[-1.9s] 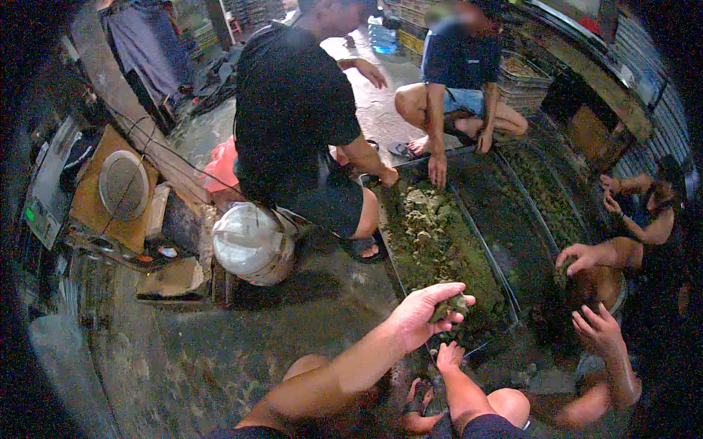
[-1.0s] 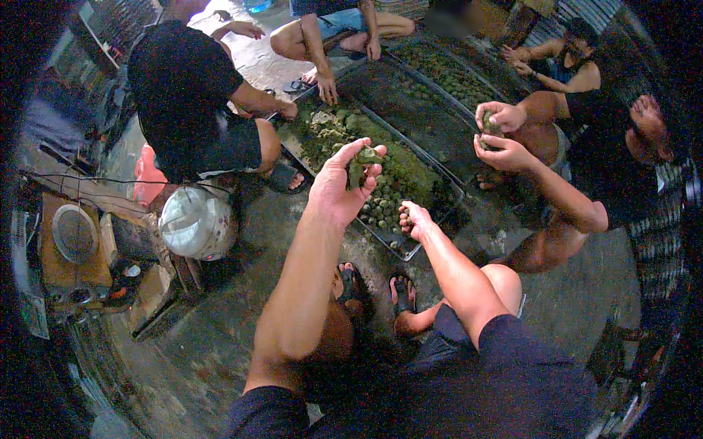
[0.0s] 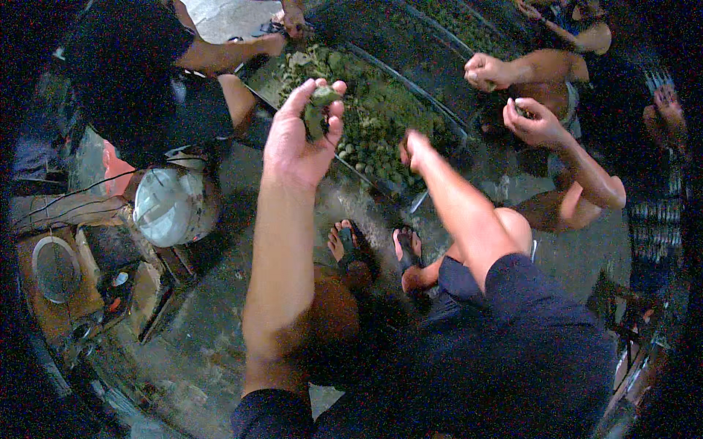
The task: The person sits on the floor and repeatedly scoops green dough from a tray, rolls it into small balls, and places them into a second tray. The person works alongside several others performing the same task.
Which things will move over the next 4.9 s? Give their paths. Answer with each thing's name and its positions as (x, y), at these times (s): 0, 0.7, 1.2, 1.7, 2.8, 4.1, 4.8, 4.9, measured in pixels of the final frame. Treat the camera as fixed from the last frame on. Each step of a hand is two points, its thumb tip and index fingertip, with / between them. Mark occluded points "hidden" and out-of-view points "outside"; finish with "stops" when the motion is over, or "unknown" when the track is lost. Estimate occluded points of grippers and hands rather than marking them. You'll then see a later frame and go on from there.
green dough lump: (319, 110) (323, 112) (325, 101) (328, 111) (366, 129) hidden hidden hidden
left hand: (309, 83)/(318, 84) (315, 86)/(327, 88) (317, 77)/(329, 79) (323, 87)/(334, 87) (360, 108)/(366, 110) (402, 126)/(400, 123) (382, 90)/(381, 128) (385, 88)/(384, 129)
right hand: (407, 126)/(402, 136) (369, 179)/(354, 170) (382, 188)/(372, 183) (388, 198)/(378, 191) (393, 110)/(383, 94) (409, 135)/(402, 112) (461, 106)/(465, 142) (460, 107)/(465, 144)

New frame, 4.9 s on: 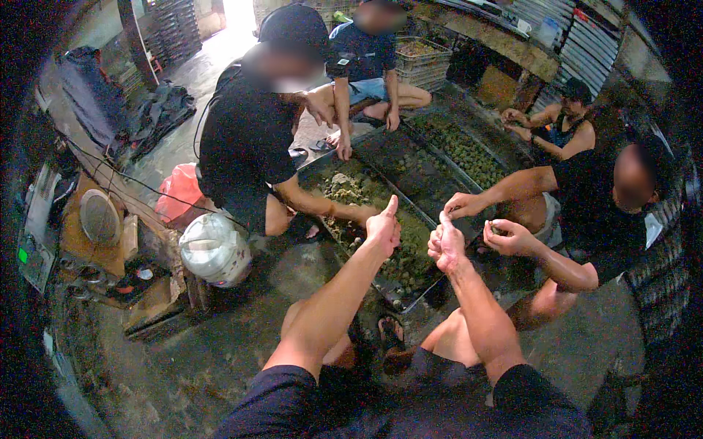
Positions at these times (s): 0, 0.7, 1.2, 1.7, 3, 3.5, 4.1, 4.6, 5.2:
green dough lump: hidden hidden (389, 228) (387, 224) (383, 228) (393, 227) (406, 225) hidden hidden
left hand: (394, 195)/(390, 222) (395, 196)/(397, 211) (386, 195)/(400, 215) (385, 204)/(395, 215) (382, 218)/(386, 218) (399, 219)/(400, 214) (399, 215)/(404, 217) (407, 220)/(408, 218) (393, 194)/(397, 217)
right hand: (445, 210)/(447, 236) (440, 211)/(443, 234) (447, 213)/(445, 233) (445, 212)/(438, 222) (409, 221)/(407, 213) (395, 231)/(400, 212) (411, 225)/(411, 214) (412, 233)/(412, 218) (449, 207)/(450, 231)

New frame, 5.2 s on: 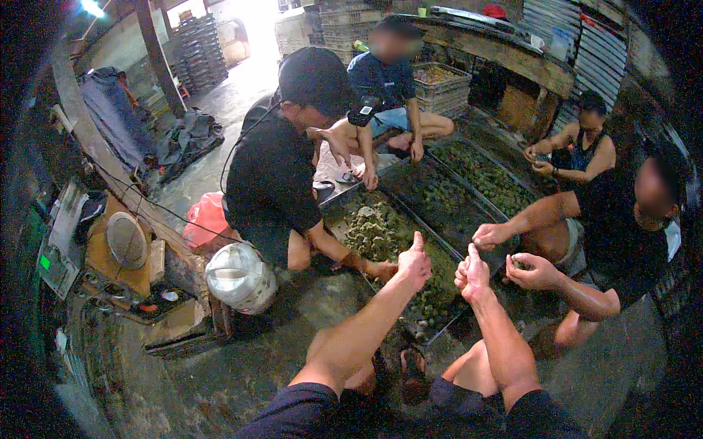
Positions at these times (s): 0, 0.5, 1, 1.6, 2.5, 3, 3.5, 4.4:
green dough lump: hidden (424, 260) (435, 265) (432, 270) (427, 273) (412, 268) (418, 269) (405, 271)
small green dough ball: hidden (467, 269) (465, 272) (457, 272) (446, 273) (458, 275) (468, 276) (472, 277)
left hand: (417, 231)/(421, 255) (421, 240)/(432, 251) (432, 240)/(437, 253) (431, 241)/(436, 263) (430, 258)/(432, 258) (412, 242)/(413, 265) (418, 247)/(426, 254) (405, 239)/(412, 256)
right hand: (473, 243)/(474, 268) (472, 247)/(464, 256) (472, 251)/(465, 262) (450, 261)/(452, 264) (448, 264)/(445, 264) (467, 257)/(461, 268) (472, 258)/(469, 263) (479, 255)/(469, 265)

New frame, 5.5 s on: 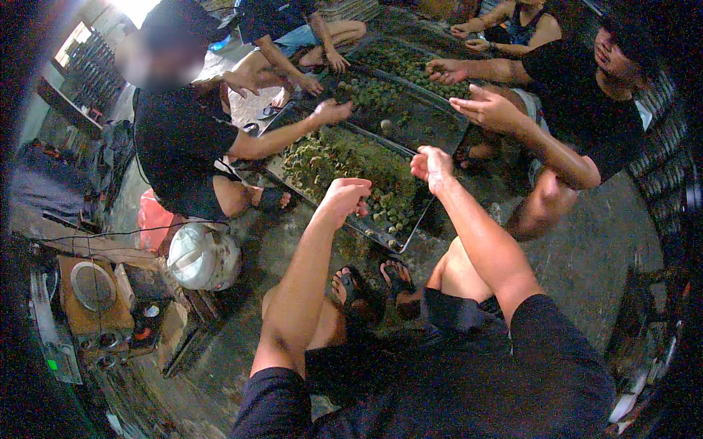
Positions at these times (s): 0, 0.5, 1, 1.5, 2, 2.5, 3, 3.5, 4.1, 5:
left hand: (372, 184)/(371, 185) (373, 188)/(351, 166) (383, 181)/(378, 177) (384, 190)/(375, 180) (373, 177)/(362, 170) (378, 215)/(371, 200) (391, 225)/(387, 207) (402, 234)/(397, 214) (405, 231)/(399, 218) (398, 216)/(395, 205)
right hand: (421, 147)/(418, 149) (394, 155)/(385, 155) (372, 212)/(358, 163) (364, 223)/(346, 185) (392, 188)/(391, 173) (398, 233)/(402, 215) (392, 246)/(400, 226) (400, 253)/(405, 237) (408, 258)/(412, 247) (413, 254)/(414, 248)

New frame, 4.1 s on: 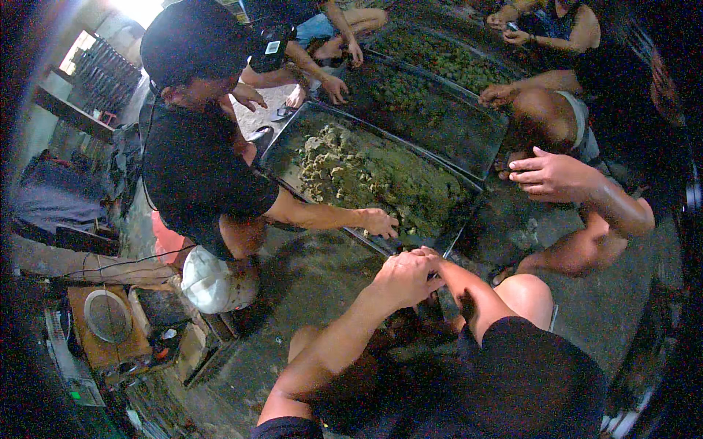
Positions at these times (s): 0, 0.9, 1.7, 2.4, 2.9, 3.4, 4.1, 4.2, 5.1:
left hand: (440, 280)/(433, 263) (432, 259)/(429, 242) (414, 239)/(400, 226) (389, 226)/(375, 212) (399, 237)/(389, 219) (414, 239)/(403, 223) (422, 247)/(414, 229) (423, 244)/(413, 227) (399, 249)/(393, 226)
right hand: (437, 278)/(441, 266) (441, 274)/(443, 267) (427, 159)/(427, 155) (408, 252)/(402, 249) (414, 261)/(400, 251) (412, 263)/(407, 255) (403, 252)/(402, 249) (403, 244)/(402, 244) (435, 207)/(438, 181)

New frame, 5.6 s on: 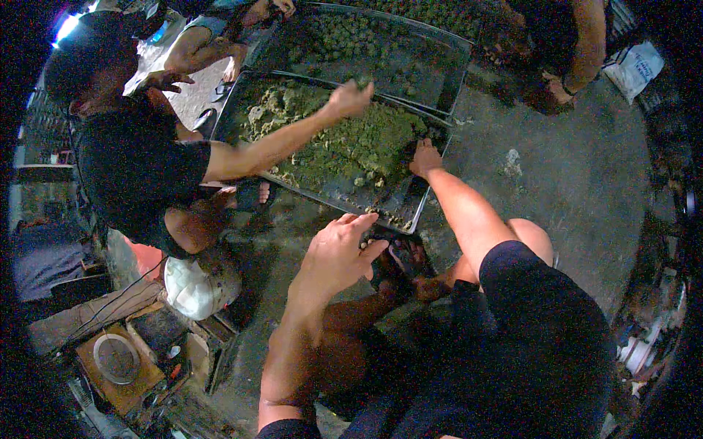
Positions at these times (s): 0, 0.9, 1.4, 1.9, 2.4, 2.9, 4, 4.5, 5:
green dough scrap: hidden hidden hidden hidden hidden (419, 161) (352, 161) (355, 151) (364, 158)
left hand: (383, 244)/(371, 214) (380, 243)/(372, 216) (389, 242)/(382, 217) (392, 242)/(383, 219) (397, 247)/(387, 218) (403, 217)/(388, 197) (344, 149)/(352, 145) (343, 141)/(347, 137) (360, 149)/(359, 144)
right hand: (414, 167)/(417, 145) (428, 155)/(424, 141) (429, 159)/(429, 144) (436, 168)/(434, 162) (422, 167)/(424, 158) (406, 146)/(402, 148) (420, 145)/(423, 162) (410, 136)/(411, 137) (377, 127)/(367, 146)

